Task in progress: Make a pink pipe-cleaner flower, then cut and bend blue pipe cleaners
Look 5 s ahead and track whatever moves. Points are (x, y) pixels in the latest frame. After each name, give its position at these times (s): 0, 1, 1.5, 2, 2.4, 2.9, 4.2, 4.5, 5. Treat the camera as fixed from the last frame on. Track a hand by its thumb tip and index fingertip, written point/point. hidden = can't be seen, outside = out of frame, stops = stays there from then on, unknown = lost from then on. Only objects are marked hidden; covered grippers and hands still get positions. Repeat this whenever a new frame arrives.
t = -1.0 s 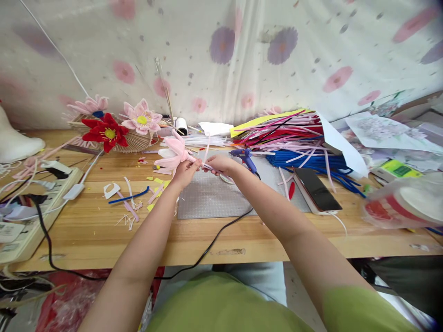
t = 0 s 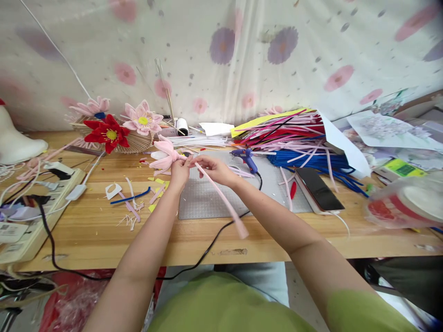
pink pipe-cleaner flower with stem: (169, 157) (182, 155) (173, 155) (170, 158) (173, 158) (182, 156) (170, 160) (177, 157) (179, 155)
pink pipe cleaner: (220, 194) (210, 171) (207, 163) (193, 180) (203, 144) (210, 149) (214, 151) (215, 151) (209, 159)
left hand: (194, 155)/(193, 166) (203, 166)/(201, 174) (197, 160)/(198, 165) (195, 154)/(194, 163) (194, 158)/(196, 165) (206, 164)/(206, 170) (196, 159)/(196, 167) (201, 163)/(201, 171) (202, 163)/(201, 169)

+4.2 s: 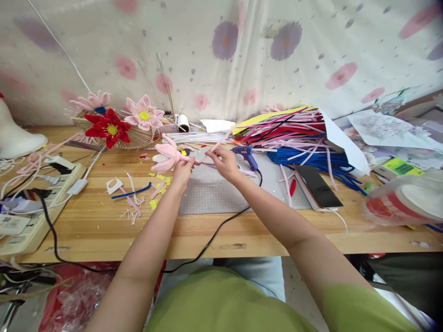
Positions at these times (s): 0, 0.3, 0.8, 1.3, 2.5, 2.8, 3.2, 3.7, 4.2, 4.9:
pink pipe-cleaner flower with stem: (172, 155) (178, 152) (180, 151) (171, 155) (175, 153) (173, 161) (176, 155) (179, 157) (167, 154) (175, 154)
pink pipe cleaner: (215, 147) (216, 147) (210, 155) (195, 166) (214, 142) (214, 138) (210, 152) (210, 157) (195, 163) (216, 149)
left hand: (197, 155)/(197, 163) (202, 159)/(202, 167) (203, 158)/(202, 165) (197, 153)/(194, 162) (201, 156)/(201, 165) (198, 157)/(195, 172) (203, 161)/(200, 171) (205, 165)/(203, 170) (196, 154)/(192, 161) (201, 163)/(198, 168)
right hand: (208, 152)/(206, 156) (208, 153)/(208, 159) (203, 169)/(205, 172) (202, 171)/(197, 171) (202, 156)/(204, 163) (203, 157)/(205, 160) (201, 168)/(205, 171) (201, 172)/(207, 176) (203, 167)/(195, 165) (203, 157)/(206, 164)

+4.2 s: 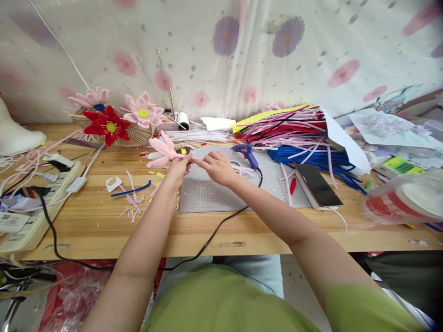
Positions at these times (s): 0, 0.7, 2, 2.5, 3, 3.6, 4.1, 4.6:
pink pipe-cleaner flower with stem: (166, 152) (175, 152) (168, 155) (180, 151) (182, 151) (163, 154) (169, 149) (173, 152)
pink pipe cleaner: (195, 161) (216, 148) (194, 181) (221, 148) (208, 156) (191, 173) (204, 154) (203, 168)
left hand: (196, 152)/(192, 159) (201, 162)/(198, 166) (196, 152)/(193, 158) (204, 162)/(200, 169) (204, 162)/(202, 169) (192, 150)/(191, 158) (198, 157)/(193, 164) (199, 156)/(196, 164)
right hand: (203, 166)/(195, 163) (203, 155)/(206, 162) (200, 164)/(197, 165) (206, 158)/(208, 163) (200, 176)/(204, 177) (196, 172)/(197, 171) (207, 154)/(206, 157) (204, 172)/(204, 176)

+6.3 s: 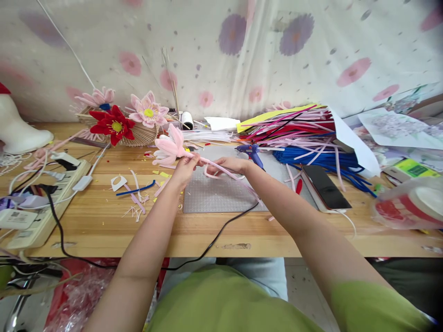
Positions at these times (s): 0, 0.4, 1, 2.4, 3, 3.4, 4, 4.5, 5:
pink pipe-cleaner flower with stem: (174, 148) (168, 151) (174, 150) (167, 151) (171, 152) (169, 155) (172, 151) (173, 154) (174, 149)
pink pipe cleaner: (208, 173) (198, 172) (212, 157) (205, 164) (208, 174) (204, 177) (205, 185) (210, 185) (211, 185)
left hand: (201, 153)/(199, 161) (194, 147)/(195, 159) (201, 158)/(197, 166) (193, 152)/(193, 161) (196, 157)/(194, 166) (192, 153)/(192, 165) (197, 154)/(196, 164) (185, 151)/(195, 163) (201, 162)/(198, 163)
right hand: (208, 170)/(209, 174) (204, 176)/(204, 171) (213, 154)/(215, 160) (208, 162)/(209, 166) (207, 178)/(208, 180) (205, 183)/(208, 186) (214, 155)/(213, 159) (205, 164)/(205, 165) (205, 163)/(207, 165)

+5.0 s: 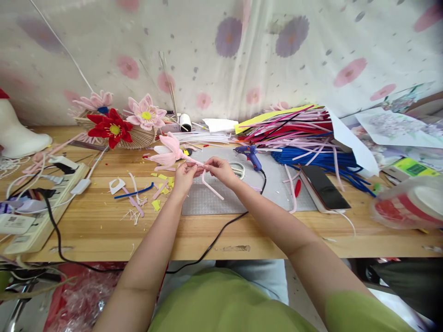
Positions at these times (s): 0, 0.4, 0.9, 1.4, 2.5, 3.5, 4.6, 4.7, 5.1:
pink pipe-cleaner flower with stem: (172, 151) (176, 151) (184, 147) (190, 143) (182, 157) (174, 167) (177, 157) stops
pink pipe cleaner: (209, 187) (213, 186) (222, 179) (231, 178) (222, 182) (213, 191) (216, 154) (217, 155) (214, 172)
left hand: (199, 164)/(196, 165) (200, 163)/(200, 166) (198, 163)/(201, 165) (203, 158)/(205, 160) (215, 166)/(210, 167) (207, 166)/(208, 173) (209, 165)/(208, 170) (212, 164)/(210, 169) (214, 164)/(211, 169)

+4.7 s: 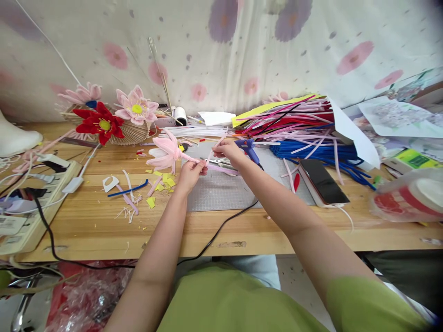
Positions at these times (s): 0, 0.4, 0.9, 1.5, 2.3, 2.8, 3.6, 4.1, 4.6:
pink pipe-cleaner flower with stem: (170, 151) (170, 152) (166, 157) (162, 160) (159, 155) (159, 151) (157, 156) (159, 154) (168, 146)
pink pipe cleaner: (213, 150) (209, 168) (209, 182) (198, 171) (192, 162) (205, 160) (198, 178) (206, 143) (207, 166)
left hand: (207, 160)/(205, 164) (208, 160)/(206, 164) (204, 158)/(201, 161) (198, 154)/(196, 160) (192, 158)/(190, 160) (195, 156)/(192, 160) (197, 153)/(194, 158) (198, 156)/(196, 161) (204, 157)/(202, 162)
right hand: (211, 150)/(212, 151) (207, 175)/(211, 174) (210, 158)/(213, 157) (201, 179)/(199, 179) (196, 164)/(195, 166) (206, 162)/(206, 166) (209, 164)/(201, 157) (205, 144)/(206, 147) (202, 177)/(206, 175)

